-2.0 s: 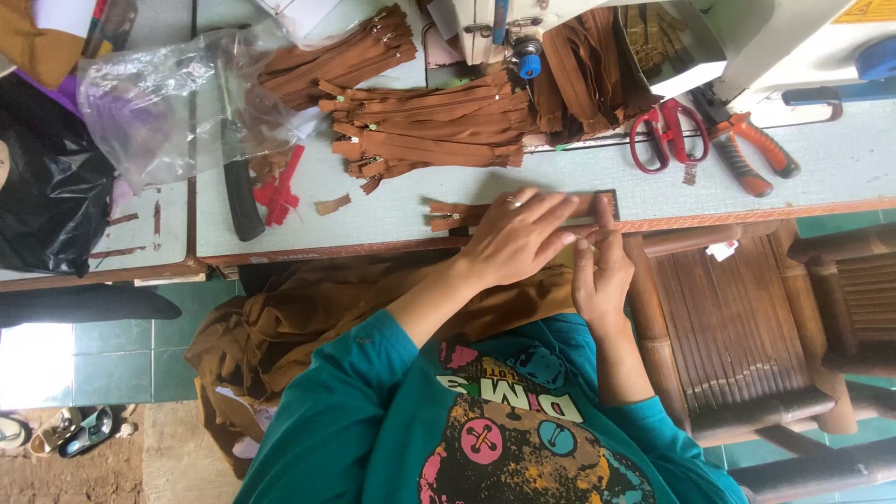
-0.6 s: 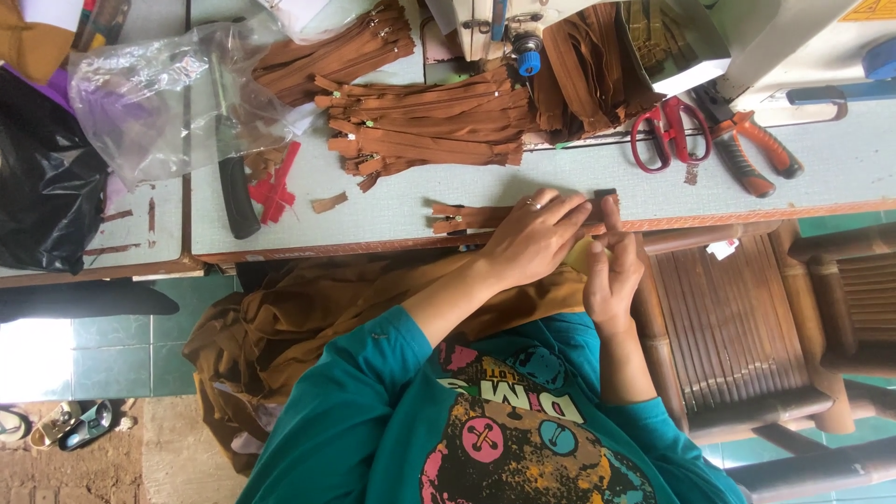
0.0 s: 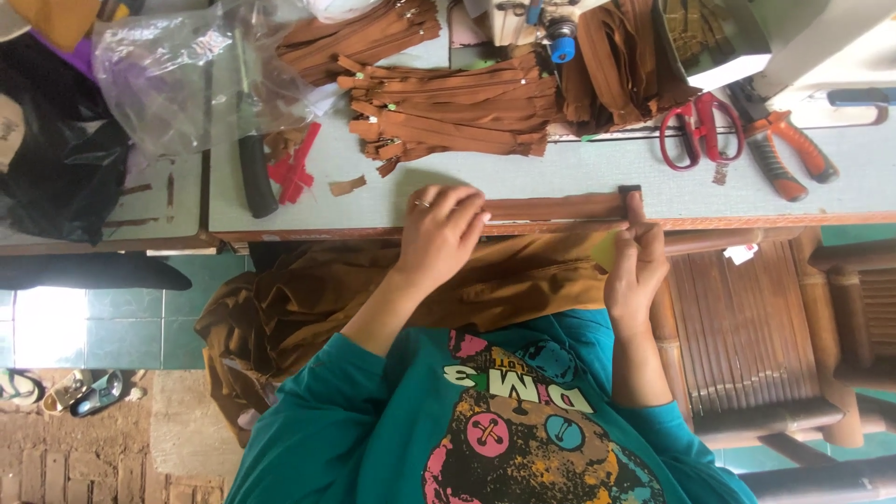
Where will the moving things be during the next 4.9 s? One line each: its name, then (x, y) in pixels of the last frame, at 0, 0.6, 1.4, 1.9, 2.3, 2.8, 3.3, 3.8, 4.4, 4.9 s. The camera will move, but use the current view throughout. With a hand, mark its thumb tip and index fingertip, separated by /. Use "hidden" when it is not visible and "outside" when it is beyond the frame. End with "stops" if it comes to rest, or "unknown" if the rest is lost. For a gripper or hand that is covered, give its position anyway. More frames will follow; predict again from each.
yellow-green tailor's chalk: (605, 251) (597, 251) (594, 250) (596, 250) (610, 224) (493, 208) (492, 205) (497, 221) (527, 212) (517, 192)
brown zipper: (532, 209) (533, 211) (534, 210) (532, 210) (530, 212) (563, 208) (575, 206) (557, 208) (505, 213) (473, 181)
left hand: (484, 213)/(485, 200) (482, 214)/(475, 188) (474, 218)/(476, 214) (473, 215)/(475, 213) (473, 216)/(473, 213) (474, 215)/(470, 210) (473, 215)/(469, 211) (471, 214)/(470, 211) (471, 214)/(471, 214) (429, 175)/(431, 182)
right hand: (630, 234)/(624, 243) (623, 238)/(619, 244) (620, 236)/(619, 245) (621, 235)/(618, 242) (641, 214)/(640, 216) (500, 199)/(502, 184) (504, 193)/(503, 180) (506, 213)/(506, 200) (523, 211)/(532, 197) (517, 188)/(521, 186)

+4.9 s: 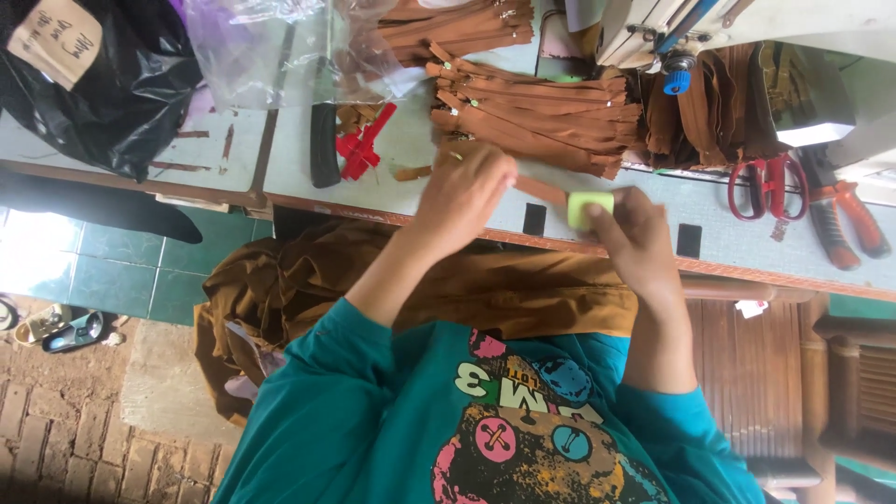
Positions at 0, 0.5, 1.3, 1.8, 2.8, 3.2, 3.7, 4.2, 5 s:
yellow-green tailor's chalk: (589, 210) (607, 184) (602, 185) (589, 188) (674, 241) (683, 241) (649, 266) (661, 262) (656, 263)
brown zipper: (543, 190) (533, 150) hidden hidden hidden hidden hidden hidden hidden
brown zipper: hidden hidden hidden hidden (586, 226) (591, 229) (615, 230) (613, 228) (600, 230)
left hand: (500, 177)/(502, 185) (483, 48)/(498, 37) (490, 47)/(491, 51) (484, 2)/(487, 16) (531, 215)/(522, 221) (542, 217)/(526, 217) (581, 251)/(595, 222) (571, 262)/(573, 222) (543, 228)/(544, 221)
right hand: (592, 206)/(593, 204) (612, 188)/(619, 180) (607, 189)/(614, 188) (591, 191)/(593, 204) (676, 241)/(676, 241) (688, 237)/(684, 237) (655, 266)/(669, 236) (666, 263)/(695, 230) (668, 263)/(694, 233)

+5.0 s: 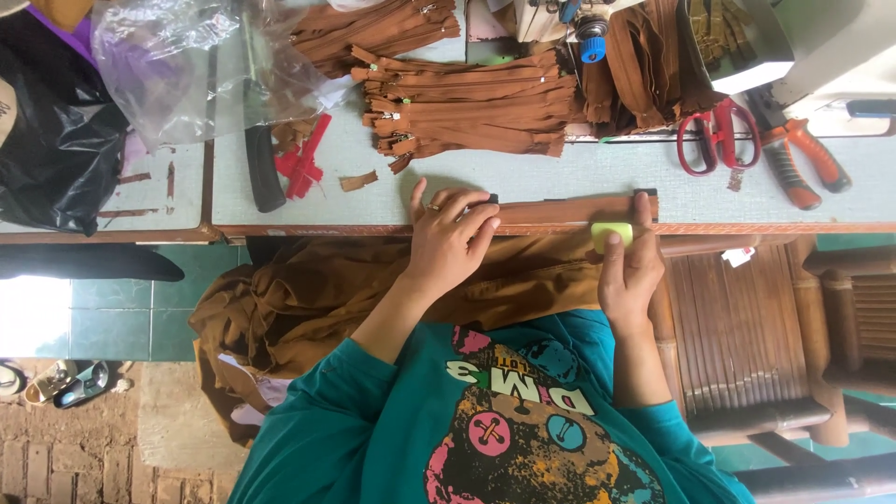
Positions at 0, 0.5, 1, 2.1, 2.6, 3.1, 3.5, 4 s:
yellow-green tailor's chalk: (612, 237) (613, 236) (551, 211) (522, 219) (514, 224) (516, 221) (553, 214) (540, 215)
brown zipper: (552, 211) (550, 211) (524, 213) (578, 210) (573, 210) (573, 209) (526, 216) (495, 195)
left hand: (495, 218)/(495, 211) (492, 214)/(492, 212) (489, 216)/(489, 213) (487, 216)/(490, 217) (486, 217)/(490, 214) (487, 215)/(490, 213) (491, 216)/(490, 215) (440, 183)/(450, 182)
right hand: (622, 235)/(645, 200) (622, 234)/(641, 201) (548, 209)/(559, 194) (527, 216)/(532, 199) (519, 219)/(523, 206) (520, 216)/(524, 202) (559, 207)/(565, 203) (545, 207)/(547, 208)

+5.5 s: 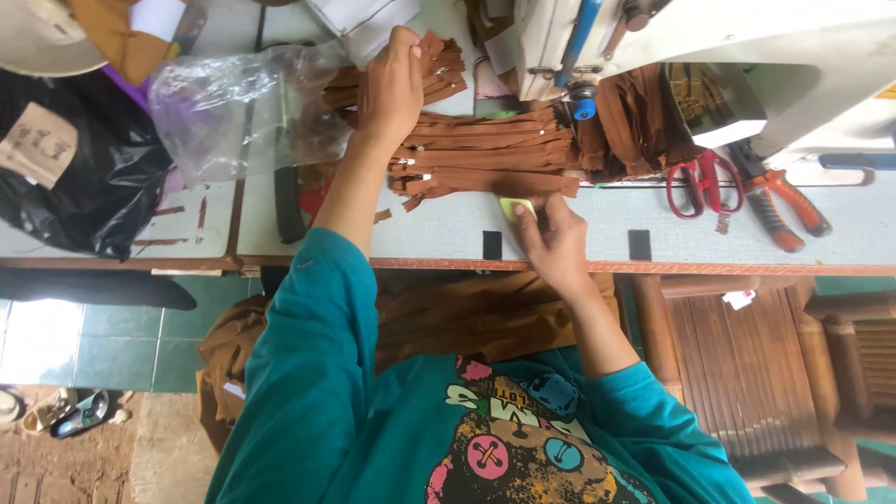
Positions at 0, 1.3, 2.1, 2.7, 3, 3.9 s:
yellow-green tailor's chalk: (517, 210) (613, 281) (575, 290) (584, 290) stops
brown zipper: hidden (546, 234) (554, 252) stops
left hand: (412, 47)/(412, 54) (494, 240)/(494, 241) (502, 248)/(504, 250) (505, 250)/(498, 251) (503, 249)/(502, 243) (491, 249)/(496, 249)
right hand: (521, 208)/(529, 213) (618, 273)/(626, 242) (578, 281)/(605, 240) (591, 283)/(620, 244) stops

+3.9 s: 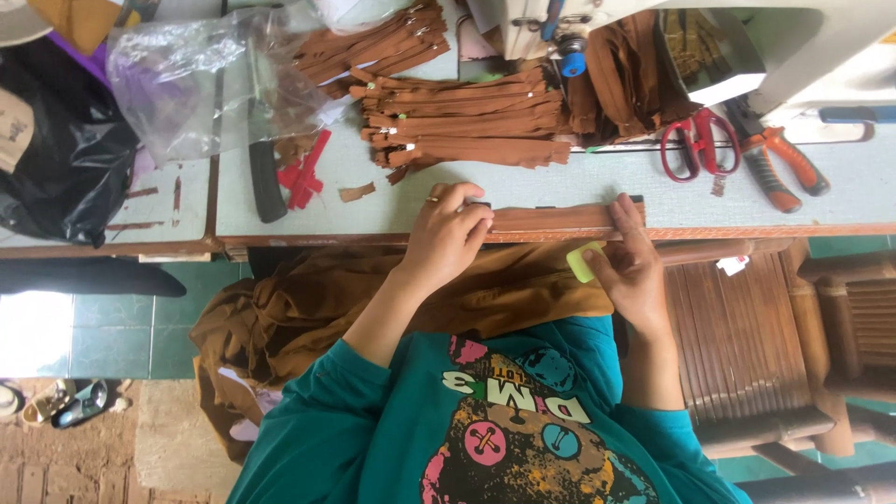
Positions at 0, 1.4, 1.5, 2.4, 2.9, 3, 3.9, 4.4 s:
yellow-green tailor's chalk: (585, 260) (499, 216) (499, 217) (495, 228) (559, 216) (553, 211) (525, 170) (531, 168)
brown zipper: (543, 218) (589, 210) (589, 211) (562, 212) (523, 216) (522, 217) (459, 140) (476, 142)
left hand: (483, 222)/(487, 221) (482, 219)/(481, 216) (483, 220)/(482, 217) (482, 220)/(483, 217) (481, 220)/(481, 220) (483, 218)/(482, 219) (419, 116)/(411, 107) (399, 72)/(419, 49)
right hand: (588, 255)/(614, 206) (511, 198)/(511, 192) (511, 197)/(511, 191) (512, 212)/(510, 207) (568, 197)/(567, 187) (556, 210)/(554, 191) (520, 177)/(534, 147) (529, 173)/(533, 166)

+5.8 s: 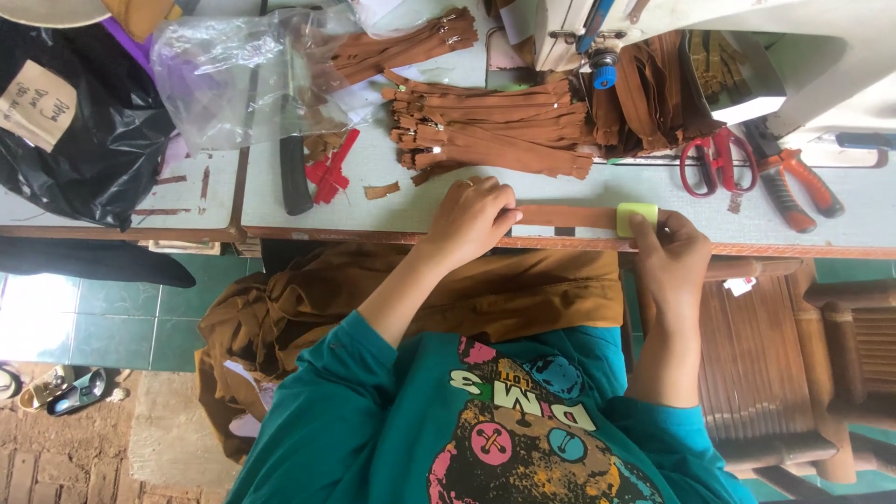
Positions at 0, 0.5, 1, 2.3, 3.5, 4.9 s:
yellow-green tailor's chalk: (637, 220) (622, 241) (629, 239) (638, 223) (533, 219) (565, 185)
brown zipper: (563, 216) (564, 216) (567, 217) (558, 217) (580, 216) (543, 218)
left hand: (516, 215)/(505, 212) (518, 217)/(519, 210) (515, 218)/(517, 216) (503, 221)/(504, 217) (501, 225)/(504, 217) (503, 218)/(504, 218)
right hand: (637, 217)/(639, 220) (626, 239)/(638, 215) (627, 236)/(636, 223) (641, 221)/(639, 214) (533, 215)/(540, 201) (572, 179)/(575, 179)

